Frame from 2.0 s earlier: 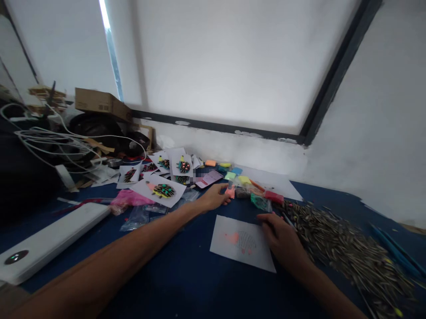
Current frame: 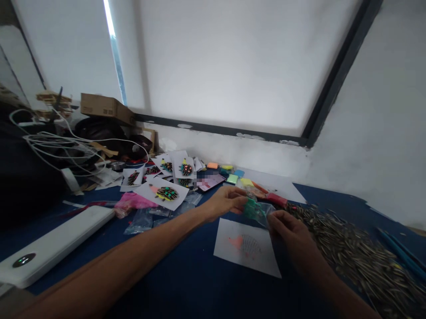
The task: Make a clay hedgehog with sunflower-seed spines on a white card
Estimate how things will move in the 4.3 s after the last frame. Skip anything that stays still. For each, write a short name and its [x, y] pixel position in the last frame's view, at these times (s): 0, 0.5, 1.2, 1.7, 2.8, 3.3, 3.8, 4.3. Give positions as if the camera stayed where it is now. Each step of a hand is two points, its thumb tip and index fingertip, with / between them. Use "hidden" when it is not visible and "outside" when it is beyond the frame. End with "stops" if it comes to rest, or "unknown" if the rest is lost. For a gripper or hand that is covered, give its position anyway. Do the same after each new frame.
small bag of green clay: [257, 211] [264, 210] [264, 214] [267, 219] [266, 222] [251, 214] [238, 196] hidden
left hand: [247, 200]/[247, 196] [269, 217]/[258, 220] [265, 223]/[261, 224] [270, 227]/[263, 216] [266, 220]/[265, 214] [255, 211]/[250, 206] [234, 199]/[242, 195] [242, 188]/[245, 183]
right hand: [266, 214]/[271, 226] [259, 221]/[261, 232] [265, 222]/[268, 227] [273, 223]/[269, 219] [268, 220]/[265, 221] [266, 217]/[265, 222] [267, 203]/[255, 198] [267, 193]/[257, 187]

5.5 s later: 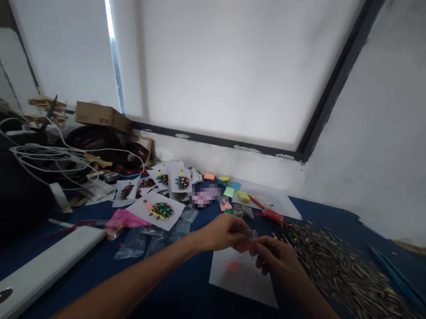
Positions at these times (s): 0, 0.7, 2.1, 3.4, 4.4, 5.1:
small bag of reddish-brown clay: [252, 241] [254, 236] [257, 230] [259, 233] [259, 242] [259, 245]
left hand: [245, 236]/[251, 235] [252, 230]/[252, 240] [243, 210]/[243, 209] [262, 231]/[260, 241] [260, 240]/[256, 244] [258, 246]/[253, 226]
right hand: [253, 241]/[252, 252] [258, 235]/[258, 247] [265, 234]/[261, 224] [259, 234]/[263, 238] [266, 242]/[259, 242] [263, 243]/[262, 238]

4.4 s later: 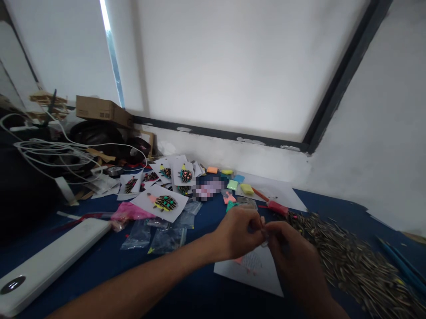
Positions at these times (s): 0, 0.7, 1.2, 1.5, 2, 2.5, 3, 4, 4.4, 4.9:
small bag of reddish-brown clay: [264, 233] [264, 236] [264, 237] [264, 237] [266, 237] [267, 234] [264, 231] [261, 233] [267, 240] [274, 250]
left hand: [265, 232]/[261, 236] [263, 237]/[257, 218] [264, 238]/[261, 235] [263, 240]/[261, 234] [263, 236]/[264, 234] [265, 235]/[260, 228] [268, 227]/[260, 224] [264, 221]/[258, 216] [273, 229]/[268, 224] [274, 239]/[281, 235]
right hand: [271, 233]/[264, 233] [268, 234]/[267, 230] [267, 239]/[266, 235] [268, 236]/[264, 241] [269, 232]/[275, 234] [267, 227]/[273, 224] [261, 227]/[264, 232] [262, 228]/[266, 236] [268, 230]/[265, 231] [266, 234]/[270, 242]

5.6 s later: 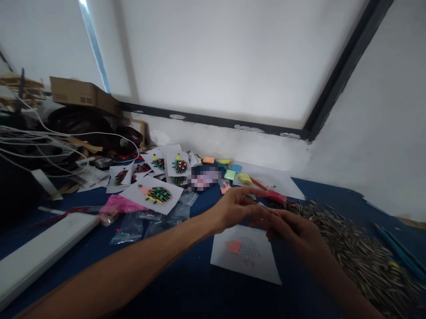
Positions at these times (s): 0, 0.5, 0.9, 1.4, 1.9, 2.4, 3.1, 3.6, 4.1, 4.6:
small bag of reddish-brown clay: [264, 217] [261, 222] [259, 215] [260, 220] [258, 223] [257, 221] [264, 206] [262, 205] [267, 217] [272, 211]
left hand: [269, 212]/[271, 196] [270, 216]/[270, 205] [259, 202]/[264, 194] [263, 216]/[268, 203] [267, 222]/[266, 216] [257, 217]/[264, 204] [270, 208]/[264, 200] [263, 202]/[259, 193] [267, 211]/[265, 206] [270, 220]/[264, 217]
right hand: [269, 216]/[260, 215] [266, 218]/[265, 222] [270, 218]/[264, 211] [262, 226]/[264, 221] [266, 222]/[265, 225] [274, 221]/[271, 225] [262, 221]/[259, 223] [265, 218]/[268, 235] [266, 218]/[268, 229] [273, 213]/[274, 227]

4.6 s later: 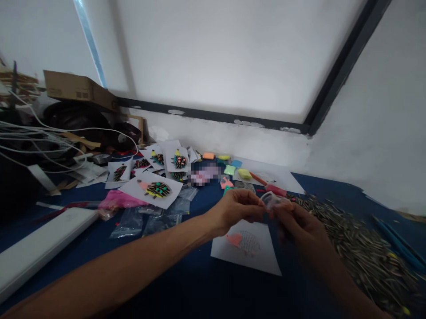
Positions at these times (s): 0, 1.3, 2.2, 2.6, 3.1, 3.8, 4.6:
small bag of reddish-brown clay: [273, 204] [271, 209] [269, 216] [272, 216] [266, 208] [259, 215] [256, 207]
left hand: [271, 212]/[265, 209] [272, 207]/[257, 207] [270, 201]/[266, 214] [276, 209]/[273, 215] [268, 197]/[268, 208] [263, 200]/[258, 210] [259, 191]/[260, 207]
right hand: [274, 206]/[275, 219] [270, 208]/[271, 220] [264, 213]/[267, 225] [266, 212]/[269, 223] [276, 207]/[269, 217] [261, 215]/[264, 224] [269, 212]/[268, 218]

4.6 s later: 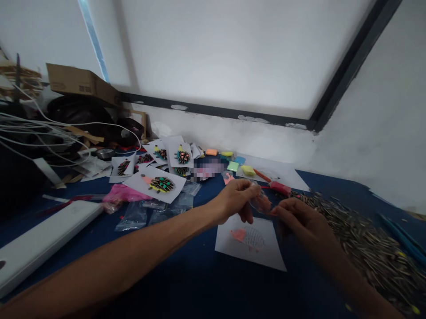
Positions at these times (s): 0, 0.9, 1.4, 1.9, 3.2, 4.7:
small bag of reddish-brown clay: [261, 203] [263, 206] [263, 205] [260, 203] [252, 194] [255, 204]
left hand: [265, 187]/[265, 203] [272, 200]/[274, 207] [270, 197]/[273, 208] [265, 193]/[269, 203] [257, 187]/[257, 192] [265, 203]/[259, 204]
right hand: [275, 207]/[273, 214] [268, 212]/[264, 217] [268, 215]/[267, 222] [270, 213]/[265, 216] [258, 201]/[261, 210] [261, 200]/[261, 208]

